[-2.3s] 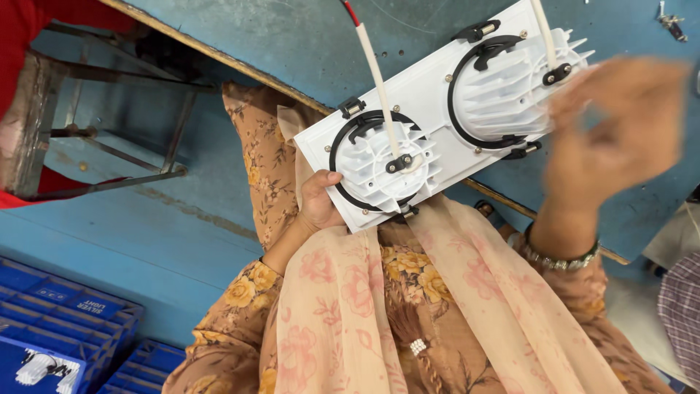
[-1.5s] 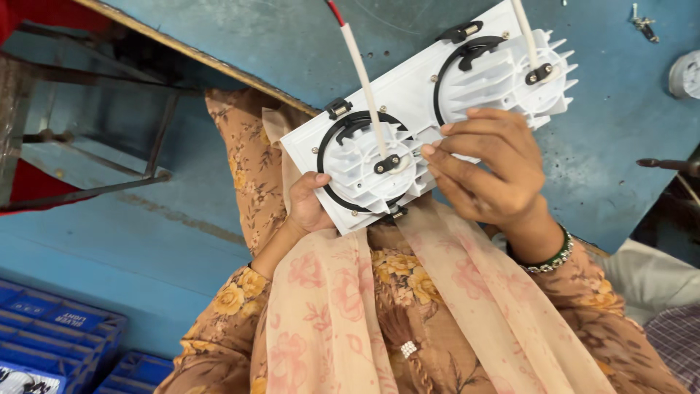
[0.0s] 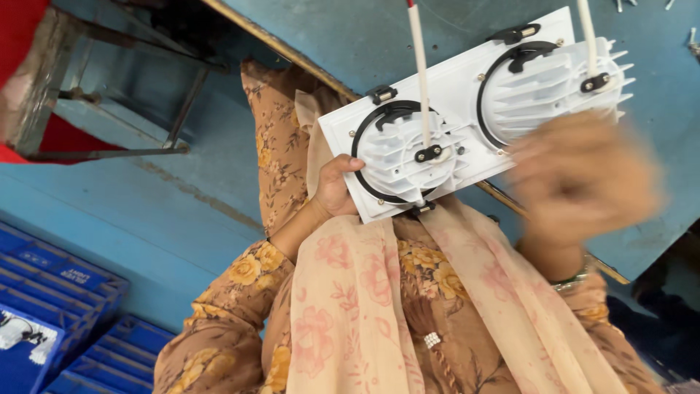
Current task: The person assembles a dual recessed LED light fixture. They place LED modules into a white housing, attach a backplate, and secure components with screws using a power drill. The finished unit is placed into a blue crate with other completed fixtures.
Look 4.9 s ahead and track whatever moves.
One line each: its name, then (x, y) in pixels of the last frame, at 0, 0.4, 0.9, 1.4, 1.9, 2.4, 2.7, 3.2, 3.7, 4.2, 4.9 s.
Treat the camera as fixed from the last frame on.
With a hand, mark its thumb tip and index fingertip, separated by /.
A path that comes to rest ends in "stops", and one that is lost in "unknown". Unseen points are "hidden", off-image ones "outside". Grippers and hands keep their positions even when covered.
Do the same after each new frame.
white dual LED light fixture: (462, 116) (468, 113) (468, 113) (433, 123) (459, 114) (476, 115) (477, 115) (480, 123) (487, 133) (484, 127) (497, 112)
green electric screwdriver: hidden hidden hidden outside outside (687, 155) (680, 157) (676, 183) (689, 198) (673, 181) (694, 174)
small silver screw: (460, 151) (460, 151) (460, 151) (460, 151) (460, 151) (483, 134) (482, 135) (486, 154) (496, 169) (494, 151) hidden
small silver screw: hidden (400, 166) (397, 172) (411, 167) (427, 162) stops
left hand: (358, 162)/(387, 146) (368, 159)/(400, 143) (370, 157)/(401, 139) (343, 161)/(372, 141) (365, 137)/(398, 131) (381, 135)/(412, 129) (382, 137)/(411, 126) (383, 156)/(407, 142) (380, 175)/(406, 153) (378, 158)/(407, 146) (390, 138)/(411, 133)
right hand: (522, 143)/(531, 144) (412, 164)/(414, 164) (414, 181)/(412, 168) outside outside (675, 161)/(681, 143) (674, 162)/(671, 148) (651, 180)/(659, 170) outside (682, 200)/(686, 179) outside

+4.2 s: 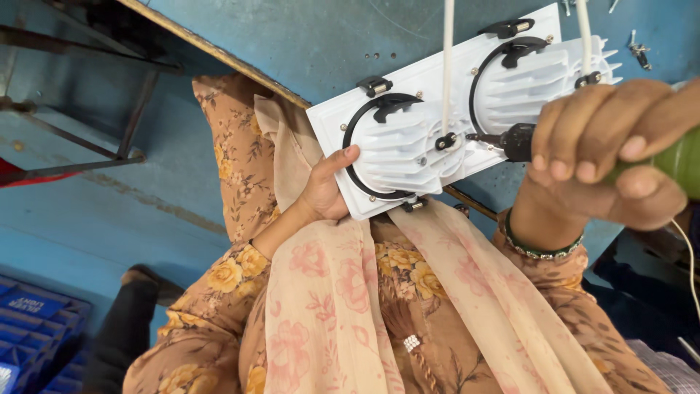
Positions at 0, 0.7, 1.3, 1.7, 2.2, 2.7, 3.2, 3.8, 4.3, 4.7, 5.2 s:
white dual LED light fixture: (454, 114) (466, 99) (477, 101) (474, 96) (469, 100) (451, 108) (471, 109) (477, 107) (477, 103) stops
green electric screwdriver: (623, 155) (641, 156) (676, 205) (625, 220) (540, 228) (445, 296) outside outside outside outside outside
small silver screw: (422, 161) (422, 161) (422, 161) (422, 161) (407, 153) (391, 167) (405, 160) (418, 153) stops
left hand: (354, 149)/(381, 136) (365, 129)/(385, 122) (448, 167)/(464, 81) (435, 170)/(436, 97) (436, 165)/(435, 90) (434, 182)/(424, 98) (436, 174)/(436, 98) (439, 175)/(433, 101) (440, 175)/(436, 105) (443, 179)/(433, 104) (437, 171)/(432, 103)
right hand: (632, 173)/(636, 154) outside/(660, 185) outside/(682, 215) (665, 208)/(649, 187) (589, 160)/(582, 158) (513, 176)/(541, 164) outside (692, 134)/outside (661, 208)/(661, 182) (640, 183)/(646, 172) (614, 164)/(631, 153)

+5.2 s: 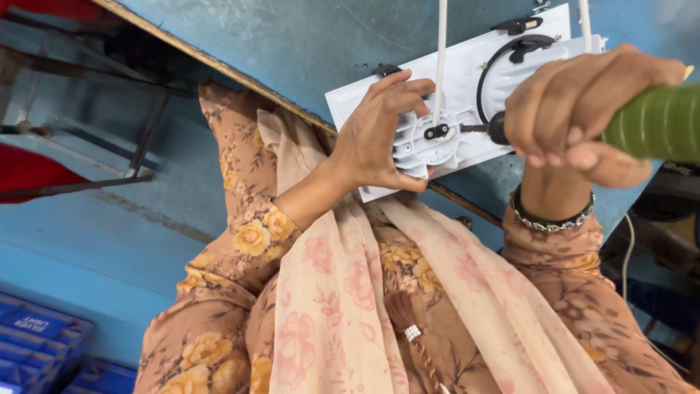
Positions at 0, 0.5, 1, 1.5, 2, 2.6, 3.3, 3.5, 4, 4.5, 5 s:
white dual LED light fixture: (462, 101) (461, 109) (457, 112) (462, 100) (441, 72) (607, 10) (615, 62) (581, 57) (577, 72) (557, 63) (553, 61)
green electric screwdriver: (612, 125) outside outside stops
white reflector cup: hidden hidden hidden outside outside (277, 78) (393, 175) (420, 158) (427, 160) (421, 161) (410, 168)
left hand: (430, 168)/(420, 106) (428, 158)/(422, 94) (418, 167)/(409, 75) outside unknown
right hand: (574, 147)/(585, 136) outside (509, 135)/(580, 41) (523, 125)/(590, 52) (514, 124)/(631, 42) (468, 65)/(460, 6) (455, 105)/(435, 45) (446, 106)/(428, 47) (480, 99)/(428, 24) (449, 111)/(427, 51) (441, 122)/(424, 57)

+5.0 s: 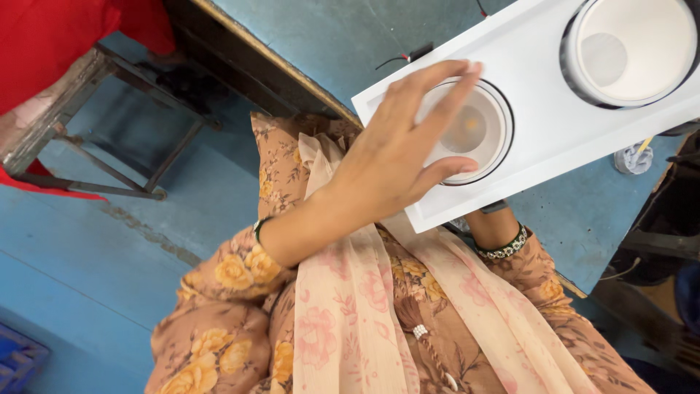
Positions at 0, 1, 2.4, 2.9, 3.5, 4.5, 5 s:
white dual LED light fixture: (539, 103) (363, 146) (348, 127) (336, 141) (326, 134) (334, 125) (320, 130)
left hand: (468, 177)/(470, 84) (368, 141)/(405, 134) (354, 172)/(371, 169) (349, 190)/(368, 184) (337, 184)/(354, 177) (329, 177)/(346, 172) (328, 180)/(344, 175)
right hand: (466, 137)/(453, 98) (398, 171)/(449, 110) (382, 183)/(439, 120) (401, 219)/(468, 142) (460, 176)/(481, 137) (387, 201)/(433, 136) (443, 176)/(478, 130)

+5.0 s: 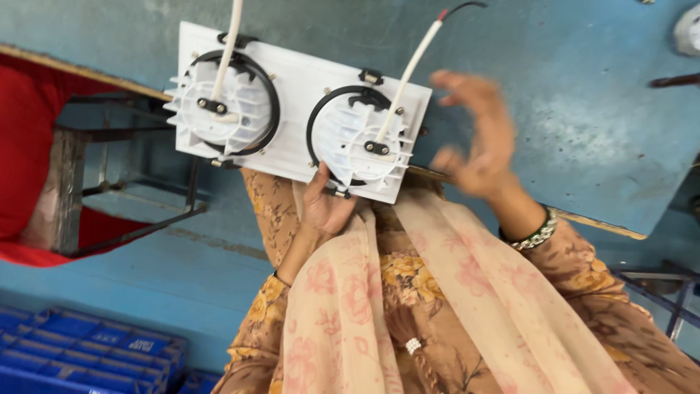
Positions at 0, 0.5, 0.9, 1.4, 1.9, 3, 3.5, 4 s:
white dual LED light fixture: (295, 114) (304, 108) (310, 105) (316, 106) (317, 103) (306, 106) (299, 112) (303, 105)
small silver screw: hidden hidden (451, 103) (358, 139) (346, 146) stops
left hand: (322, 166)/(339, 151) (331, 160)/(346, 141) (340, 156)/(356, 140) (346, 153)/(365, 139) (346, 151)/(360, 134) (332, 159)/(346, 141) (325, 161)/(342, 147) (329, 156)/(345, 142)
right hand: (424, 147)/(452, 76) outside (467, 79)/(465, 76) (381, 130)/(381, 116) (382, 140)/(368, 128) (458, 4)/outside outside outside

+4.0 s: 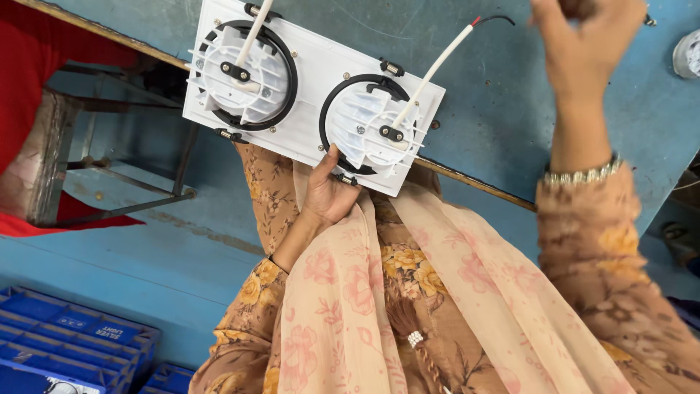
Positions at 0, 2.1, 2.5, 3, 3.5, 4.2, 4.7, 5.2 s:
white dual LED light fixture: (311, 94) (318, 92) (323, 89) (324, 91) (327, 98) (324, 92) (329, 76) (332, 80)
green electric screwdriver: hidden (676, 95) (608, 152) (594, 148) (590, 162) (592, 148) (605, 68) (574, 59)
left hand: (332, 148)/(348, 136) (340, 137)/(354, 124) (346, 137)/(360, 119) (348, 138)/(360, 119) (350, 144)/(359, 123) (349, 138)/(364, 123) (353, 123)/(370, 110) (361, 123)/(374, 109)
right hand: outside/(547, 3) outside (675, 189)/(660, 172) (671, 154)/(655, 141) (627, 184)/(624, 169) (611, 160)/(613, 149) (691, 51)/(659, 28) (655, 34)/(616, 26)

